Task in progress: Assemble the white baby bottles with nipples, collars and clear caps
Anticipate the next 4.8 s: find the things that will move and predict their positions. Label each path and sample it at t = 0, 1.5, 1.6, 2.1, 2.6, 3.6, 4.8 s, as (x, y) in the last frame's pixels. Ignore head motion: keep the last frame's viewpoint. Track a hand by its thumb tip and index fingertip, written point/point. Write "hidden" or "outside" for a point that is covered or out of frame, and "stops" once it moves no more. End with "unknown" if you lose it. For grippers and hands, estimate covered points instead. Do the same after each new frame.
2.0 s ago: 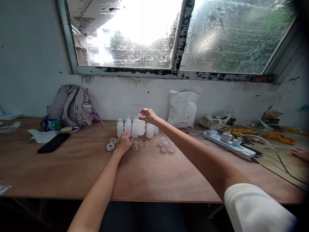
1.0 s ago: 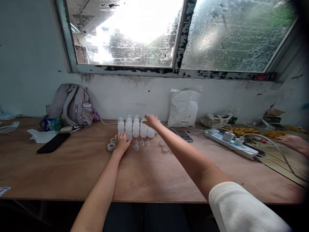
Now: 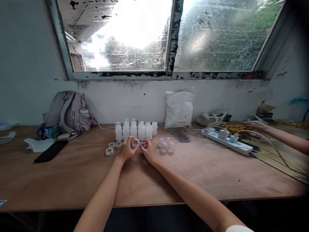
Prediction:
white collar ring: (136, 142) (140, 143) stops
left hand: (138, 146)/(136, 139) (141, 147)/(140, 139) (141, 147)/(141, 139) (143, 148)/(141, 140) (142, 146)/(142, 138) (138, 146)/(139, 143) (140, 143)/(141, 143)

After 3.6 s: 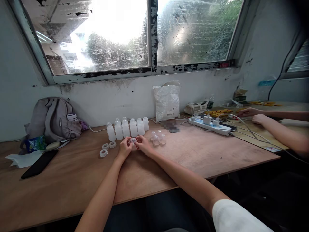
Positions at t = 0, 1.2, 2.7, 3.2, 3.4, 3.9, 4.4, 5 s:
right hand: (134, 143)/(135, 140) (135, 138)/(134, 140) (136, 143)/(135, 140) (135, 144)/(131, 141) (135, 140)/(133, 138) (135, 137)/(136, 140) (137, 135)/(139, 137) (138, 127)/(138, 130)

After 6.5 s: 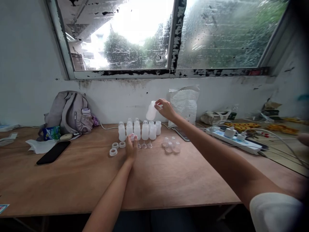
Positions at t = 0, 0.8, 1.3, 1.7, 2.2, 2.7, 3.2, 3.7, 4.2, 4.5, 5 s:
white baby bottle body: (152, 111) (147, 150) (147, 151) (147, 151) (147, 149) (149, 148) (150, 148) (149, 146) (148, 146) (147, 149) (149, 150)
white collar ring: (133, 137) (146, 140) (146, 141) (146, 140) (147, 141) (150, 141) (151, 140) stops
clear silicone nipple: (133, 135) (146, 137) (146, 138) (146, 138) (148, 137) (151, 138) (152, 138) (154, 137) stops
left hand: (135, 137)/(134, 135) (148, 141)/(145, 135) (148, 143)/(145, 137) (149, 143)/(146, 137) (154, 149)/(147, 136) (156, 150)/(150, 137) (155, 153)/(149, 142) (155, 150)/(150, 142) (153, 147)/(149, 141) (150, 143)/(152, 144) (153, 146)/(152, 143)
right hand: (155, 107)/(154, 106) (147, 151)/(148, 140) (147, 153)/(147, 142) (153, 150)/(149, 138) (154, 142)/(152, 135) (152, 143)/(150, 139) (153, 143)/(152, 137) (155, 141)/(152, 135) (156, 140)/(153, 134) (157, 140)/(153, 135) (156, 140)/(155, 138)

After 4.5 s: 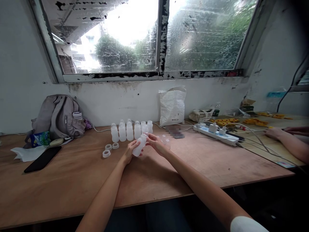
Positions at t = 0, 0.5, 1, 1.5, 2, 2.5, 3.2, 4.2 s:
white baby bottle body: (139, 148) (140, 148) (143, 145) (141, 143) (143, 145) (146, 153) (140, 143) (133, 141)
white collar ring: (143, 138) (144, 140) (148, 140) (145, 138) (147, 139) (150, 144) (140, 136) (136, 136)
clear silicone nipple: (145, 135) (145, 137) hidden hidden hidden hidden hidden (137, 133)
left hand: (140, 141)/(143, 142) (144, 144)/(143, 141) (145, 148)/(143, 140) (143, 147)/(140, 137) (147, 147)/(143, 139) (148, 145)/(153, 150) (142, 146)/(139, 139) (135, 143)/(131, 137)
right hand: (147, 138)/(143, 134) (147, 138)/(145, 136) (147, 137)/(145, 140) (147, 138)/(145, 137) (146, 138)/(146, 139) (148, 137)/(144, 138) (137, 132)/(138, 134) (158, 140)/(158, 138)

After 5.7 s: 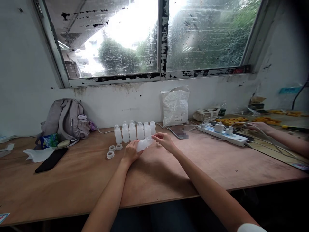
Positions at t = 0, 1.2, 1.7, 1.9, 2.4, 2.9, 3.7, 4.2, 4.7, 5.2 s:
white baby bottle body: (142, 146) (141, 156) (140, 154) (143, 151) (138, 136) (141, 110) (139, 125) stops
white collar ring: (148, 142) (149, 153) (149, 151) (151, 147) (145, 130) (146, 104) (139, 122) stops
clear bottle cap: (152, 140) (153, 153) (152, 148) (153, 145) (148, 126) (148, 102) (139, 120) stops
white collar ring: (110, 155) (110, 155) (110, 155) (110, 155) (110, 155) (110, 155) (111, 155) (116, 155) (141, 148) (143, 154)
left hand: (143, 150)/(141, 142) (144, 161)/(140, 151) (145, 155)/(140, 146) (145, 151)/(142, 145) (141, 139)/(137, 133) (127, 143)/(128, 138) (116, 150)/(116, 148) (119, 150)/(120, 147) (139, 147)/(140, 142) (144, 153)/(146, 146)
right hand: (153, 136)/(153, 139) (151, 146)/(151, 153) (154, 143)/(149, 149) unknown

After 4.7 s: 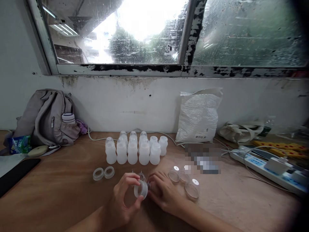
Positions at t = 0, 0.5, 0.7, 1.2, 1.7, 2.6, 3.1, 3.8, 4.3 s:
white collar ring: (141, 189) (144, 199) (144, 199) (145, 202) (146, 190) (146, 187) (147, 188) (146, 184) (146, 183)
clear silicone nipple: (149, 182) (146, 196) (145, 195) (146, 192) (146, 189) (147, 188) (148, 191) (147, 186) (147, 184)
left hand: (138, 197)/(140, 187) (145, 205)/(151, 192) (147, 206)/(150, 187) (144, 198)/(146, 197) (147, 192)/(148, 183) (148, 187)/(148, 185) (147, 189)/(148, 188) (148, 192)/(147, 185) (146, 190)/(144, 182)
right hand: (149, 191)/(148, 185) (158, 186)/(153, 184) (155, 185)/(152, 184) (148, 205)/(145, 196) (148, 186)/(146, 185) (149, 186)/(149, 189) (150, 188)/(149, 189) (152, 191)/(148, 187) (152, 191)/(149, 187)

